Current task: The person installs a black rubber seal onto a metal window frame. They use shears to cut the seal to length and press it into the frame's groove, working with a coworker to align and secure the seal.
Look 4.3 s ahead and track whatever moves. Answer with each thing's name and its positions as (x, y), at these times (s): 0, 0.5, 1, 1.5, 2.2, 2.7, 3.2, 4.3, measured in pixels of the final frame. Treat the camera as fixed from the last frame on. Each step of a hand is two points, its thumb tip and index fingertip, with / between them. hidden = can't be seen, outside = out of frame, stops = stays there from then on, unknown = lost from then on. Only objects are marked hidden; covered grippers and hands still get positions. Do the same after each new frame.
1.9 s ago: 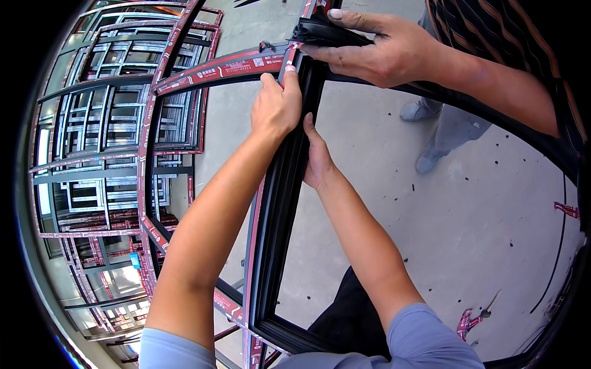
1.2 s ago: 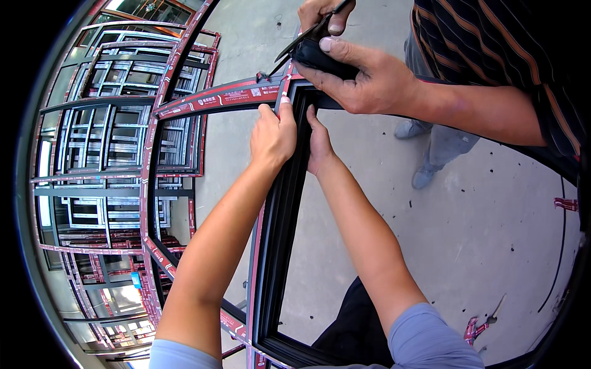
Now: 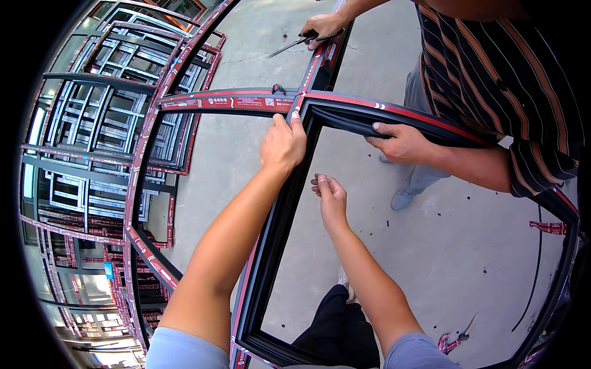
left hand: (295, 116)/(283, 128) (299, 115)/(291, 125) (304, 124)/(295, 126) (278, 224)/(266, 212) (278, 226)/(269, 222) (276, 226)/(268, 221) (273, 225)/(266, 220) (272, 221)/(265, 219)
right hand: (320, 175)/(314, 176) (318, 239)/(319, 232) (393, 333)/(398, 325) (437, 366)/(440, 362) (436, 368)/(437, 367) (431, 367)/(433, 364) stops

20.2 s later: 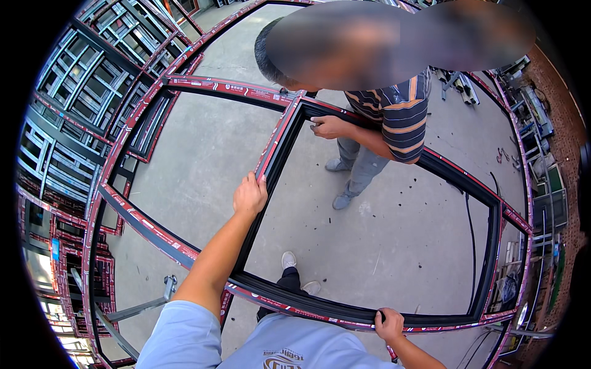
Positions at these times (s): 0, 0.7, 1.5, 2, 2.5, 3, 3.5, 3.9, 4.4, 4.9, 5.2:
right hand: (380, 313)/(380, 313) (379, 314)/(380, 313) (379, 314)/(380, 313) (379, 313)/(380, 312) (379, 313)/(380, 312) (380, 313)/(380, 312) (379, 313)/(380, 312) (377, 312)/(379, 311) (334, 178)/(337, 177) (313, 110)/(318, 105) (311, 112)/(315, 103)

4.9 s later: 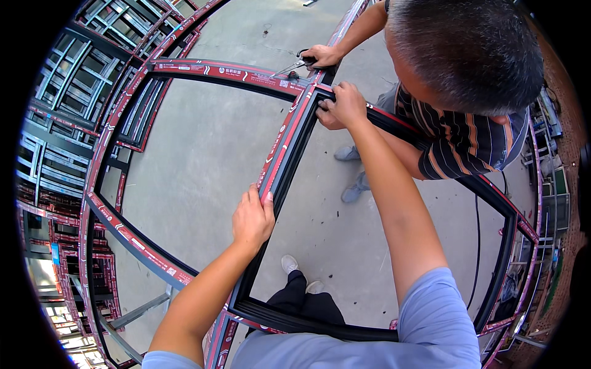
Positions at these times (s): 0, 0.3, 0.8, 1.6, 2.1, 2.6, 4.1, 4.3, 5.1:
right hand: (330, 101)/(336, 94) (326, 102)/(332, 92) (320, 102)/(329, 88) (325, 108)/(332, 82) (325, 108)/(328, 80) (327, 109)/(325, 83) (327, 121)/(334, 103) (330, 115)/(335, 100) (342, 107)/(343, 108)

